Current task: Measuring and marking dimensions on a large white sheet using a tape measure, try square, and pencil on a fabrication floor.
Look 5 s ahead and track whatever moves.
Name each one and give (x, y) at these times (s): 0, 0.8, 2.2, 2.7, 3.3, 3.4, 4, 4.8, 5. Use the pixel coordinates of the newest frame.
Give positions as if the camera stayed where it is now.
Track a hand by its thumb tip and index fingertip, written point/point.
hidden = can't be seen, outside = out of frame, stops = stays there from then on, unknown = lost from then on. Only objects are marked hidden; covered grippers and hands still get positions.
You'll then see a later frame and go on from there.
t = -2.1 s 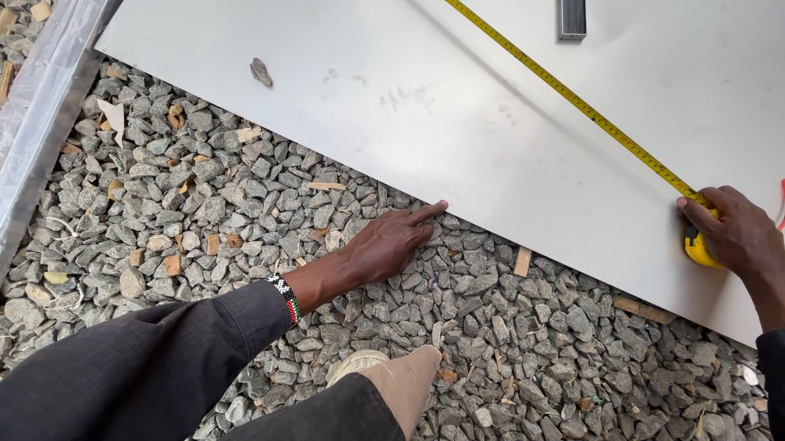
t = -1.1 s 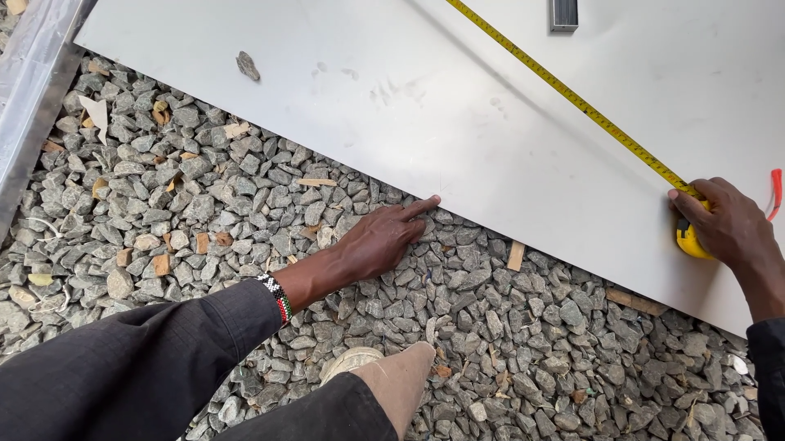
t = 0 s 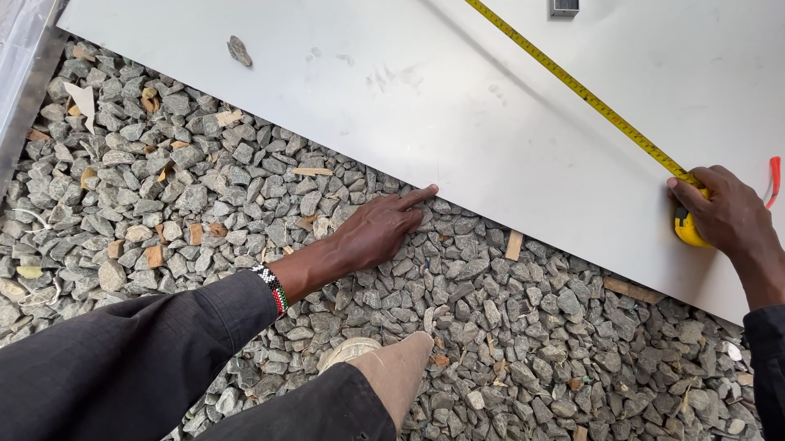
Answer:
yellow tape measure: (689, 225) (688, 224) (637, 280) (629, 282) (623, 277) stops
left hand: (409, 219)/(399, 237) (412, 207)/(431, 178) (405, 199)/(422, 188) (335, 110)/(356, 140) (390, 160)/(419, 169) (383, 166)/(420, 172) (362, 171)/(399, 182) (361, 170)/(390, 180) (362, 169)/(389, 180)
right hand: (674, 180)/(688, 196) (672, 179)/(686, 195) (590, 238)/(596, 263) (583, 241)/(586, 256) (577, 235)/(576, 248) stops

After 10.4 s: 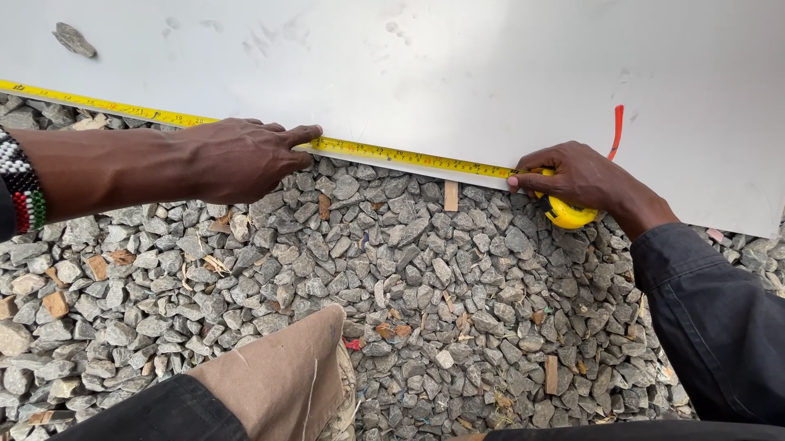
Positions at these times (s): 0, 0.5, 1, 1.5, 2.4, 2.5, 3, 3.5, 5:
left hand: (260, 166)/(306, 168) (254, 166)/(313, 164) (246, 167)/(303, 164) (265, 164)/(303, 152) (251, 209)/(276, 211) (242, 207)/(270, 211) (250, 204)/(279, 206) (246, 211)/(266, 216) (236, 182)/(278, 170)

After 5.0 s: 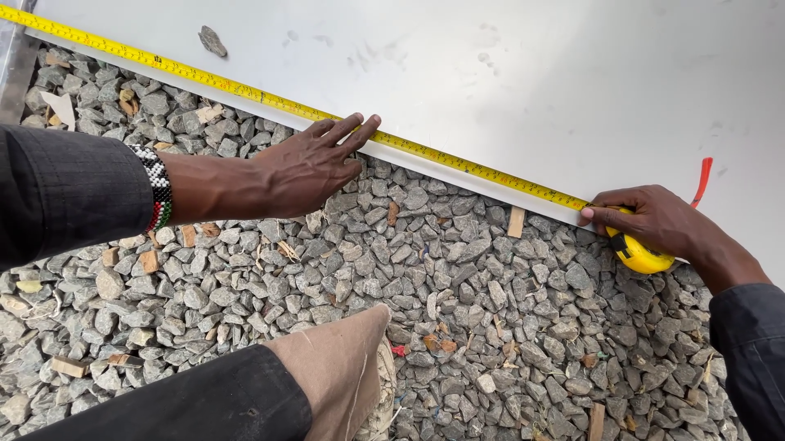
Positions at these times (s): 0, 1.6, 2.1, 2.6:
left hand: (324, 173)/(360, 169) (175, 97)/(151, 94) (183, 117)/(160, 104) (194, 98)/(176, 93)

